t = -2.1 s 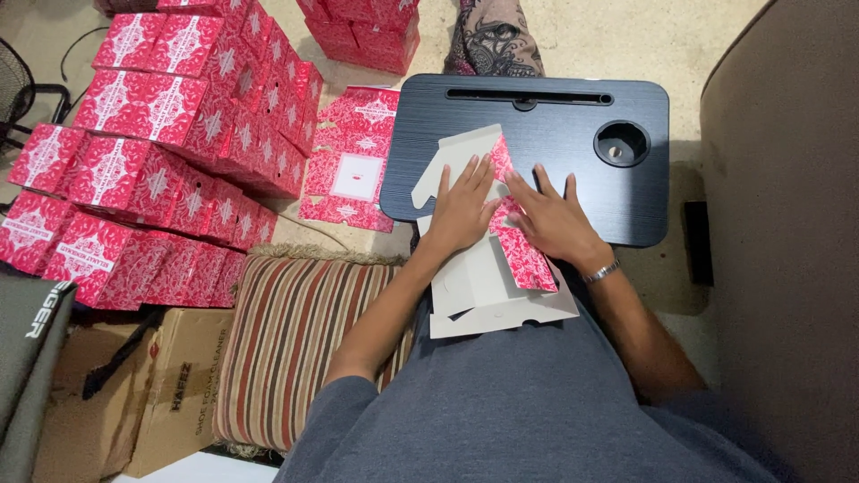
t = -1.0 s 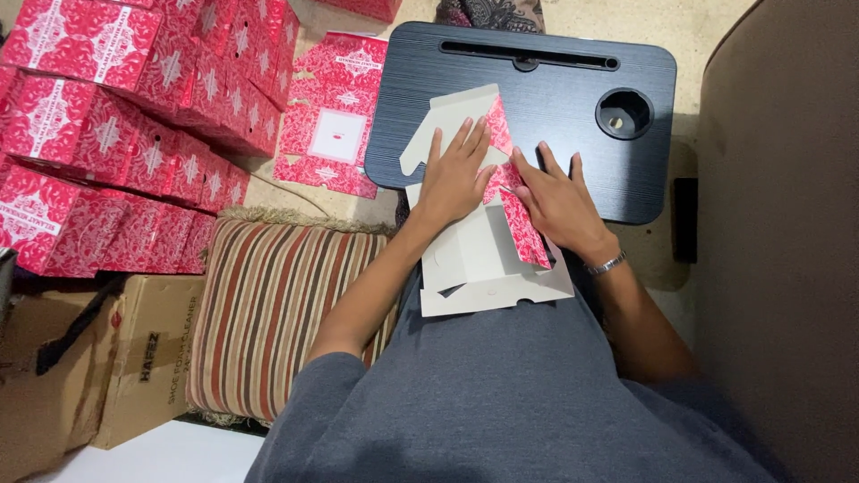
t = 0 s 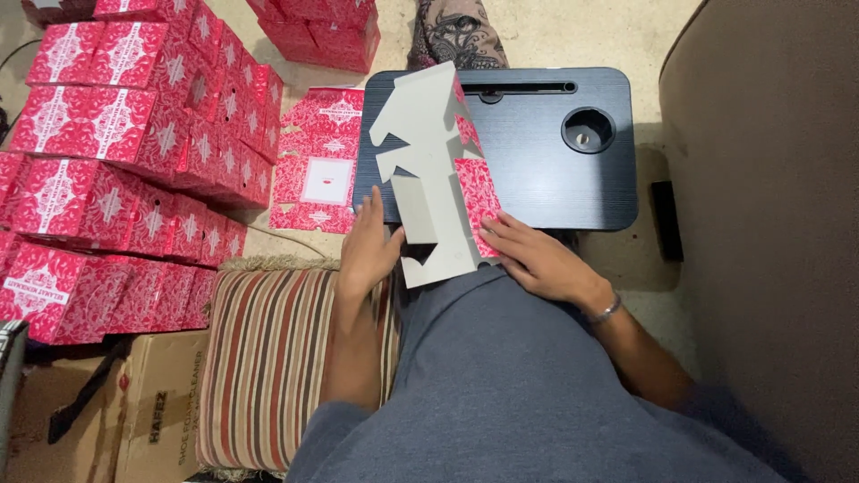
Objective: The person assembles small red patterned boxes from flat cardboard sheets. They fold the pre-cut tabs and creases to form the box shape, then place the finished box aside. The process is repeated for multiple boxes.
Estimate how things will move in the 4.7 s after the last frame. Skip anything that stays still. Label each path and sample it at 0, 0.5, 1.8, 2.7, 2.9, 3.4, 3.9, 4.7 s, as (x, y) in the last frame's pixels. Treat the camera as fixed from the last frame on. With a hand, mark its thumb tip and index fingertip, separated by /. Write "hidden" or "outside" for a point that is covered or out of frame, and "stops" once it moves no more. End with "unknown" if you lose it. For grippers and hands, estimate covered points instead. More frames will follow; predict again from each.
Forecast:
red patterned folding cardboard box: (438, 182) (415, 129) (424, 128) (426, 127) (422, 132) (436, 124) (439, 128) (442, 130)
left hand: (403, 233)/(376, 189) (390, 203)/(375, 198) (463, 243)/(457, 209) (452, 219)/(397, 183) (442, 206)/(386, 171) (456, 200)/(441, 173) (452, 177)/(436, 159) (454, 213)/(447, 185)
right hand: (501, 258)/(474, 235) (468, 192)/(459, 166) (484, 209)/(462, 168) (456, 206)/(460, 170) (455, 209)/(455, 162) (458, 214)/(445, 149) (457, 213)/(447, 165) (458, 216)/(447, 170)

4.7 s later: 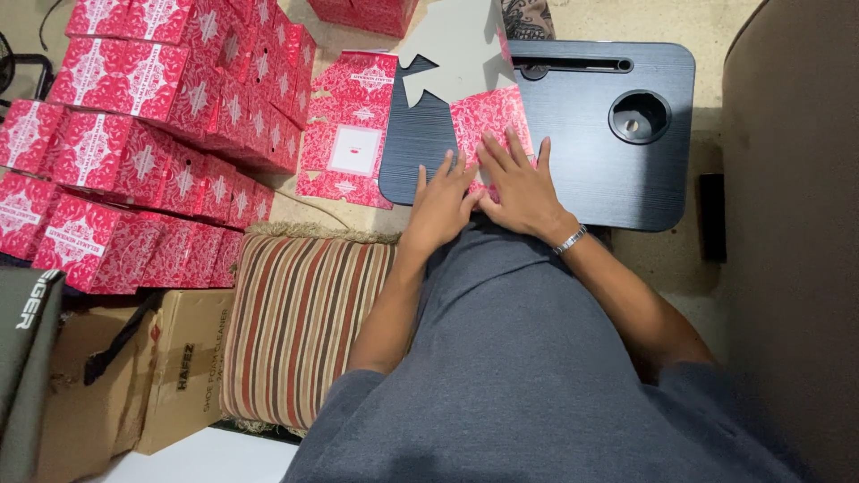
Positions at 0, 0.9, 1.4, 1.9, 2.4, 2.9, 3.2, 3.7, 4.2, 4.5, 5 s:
red patterned folding cardboard box: (476, 105) (478, 107) (475, 143) (475, 146) (474, 153) (469, 144) (467, 146) (468, 148) (471, 156) (471, 159) (474, 163)
left hand: (481, 195)/(476, 165) (495, 208)/(493, 174) (491, 254)/(487, 233) (431, 177)/(405, 148) (434, 165)/(398, 124) (475, 184)/(465, 140) (462, 186)/(442, 137) (474, 181)/(442, 110) (451, 172)/(404, 131) (424, 133)/(385, 103) (430, 135)/(382, 87)
right hand: (485, 198)/(478, 149) (492, 178)/(494, 164) (479, 201)/(475, 170) (466, 203)/(461, 169) (466, 222)/(459, 176) (453, 224)/(453, 142) (448, 220)/(454, 145) (448, 216)/(456, 150) (450, 231)/(458, 165) (449, 229)/(455, 168) (447, 208)/(456, 162)

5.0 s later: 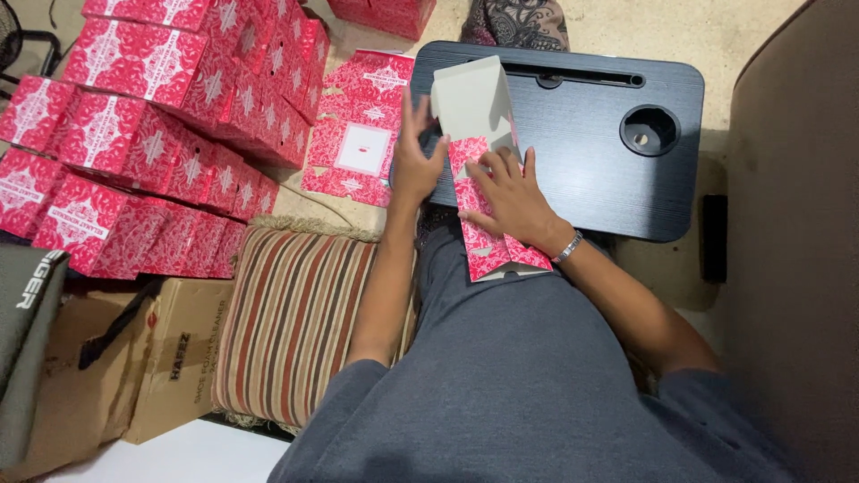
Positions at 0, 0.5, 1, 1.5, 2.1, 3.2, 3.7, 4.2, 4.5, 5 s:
red patterned folding cardboard box: (489, 169) (487, 169) (485, 170) (483, 172) (483, 172) (489, 170) (464, 144) (468, 142) (474, 145) (475, 149)
left hand: (446, 139)/(402, 87) (467, 149)/(459, 120) (472, 153)/(458, 123) (461, 150)/(448, 120) (451, 127)/(440, 96) (476, 208)/(463, 180) (469, 165)/(458, 160) (474, 159)/(471, 159) (481, 158)/(477, 156) (494, 175)/(494, 177)
right hand: (459, 213)/(470, 167) (462, 190)/(466, 163) (449, 182)/(468, 96) (447, 181)/(455, 128) (448, 180)/(454, 127) (583, 160)/(569, 144) (531, 263)/(534, 217) (551, 174)/(557, 167) (549, 160)/(559, 161) (545, 168)/(546, 153)

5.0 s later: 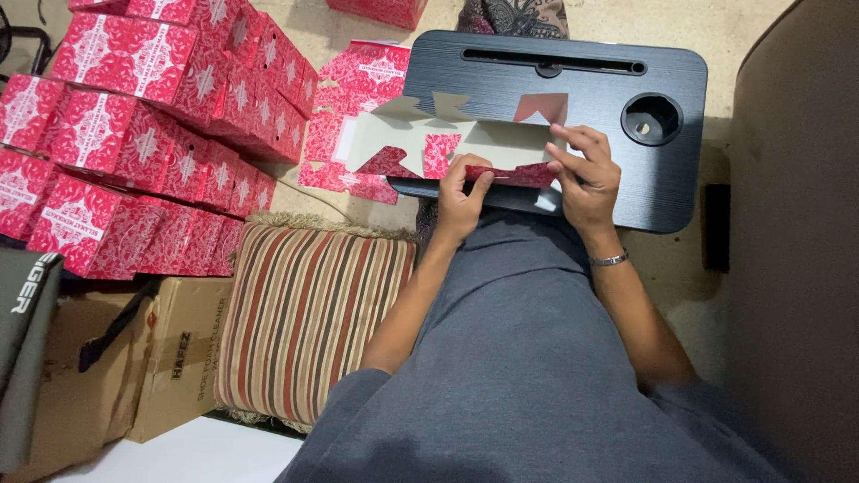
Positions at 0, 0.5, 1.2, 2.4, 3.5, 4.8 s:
red patterned folding cardboard box: (472, 142) (490, 142) (483, 142) (496, 142) (513, 142) (536, 151)
left hand: (492, 168)/(492, 170) (497, 172)/(502, 154) (471, 163)/(441, 127) (507, 183)/(498, 166) (481, 163)/(485, 135) (497, 187)/(491, 189)
right hand: (544, 160)/(544, 145) (553, 151)/(557, 145) (529, 172)/(532, 169) (537, 169)/(537, 164) (584, 143)/(580, 139) (516, 184)/(514, 172)

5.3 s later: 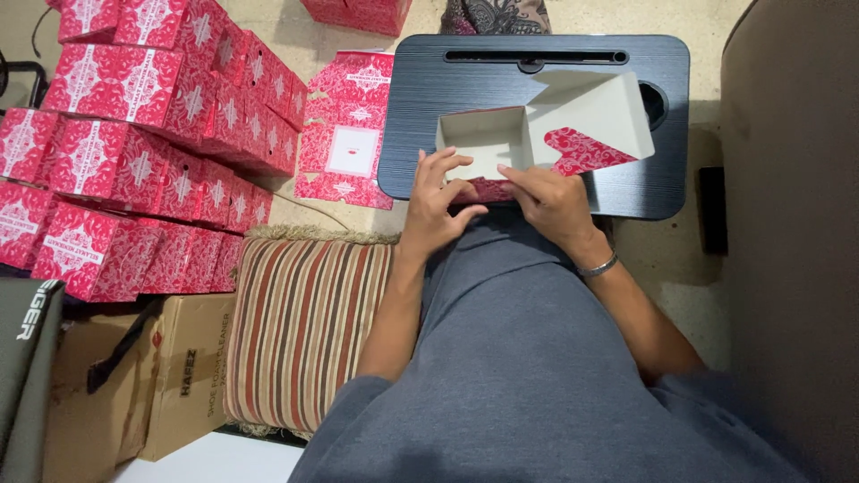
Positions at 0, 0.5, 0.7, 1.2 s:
left hand: (489, 205)/(471, 194) (462, 178)/(455, 181) (483, 181)/(470, 174) (487, 184)/(484, 166)

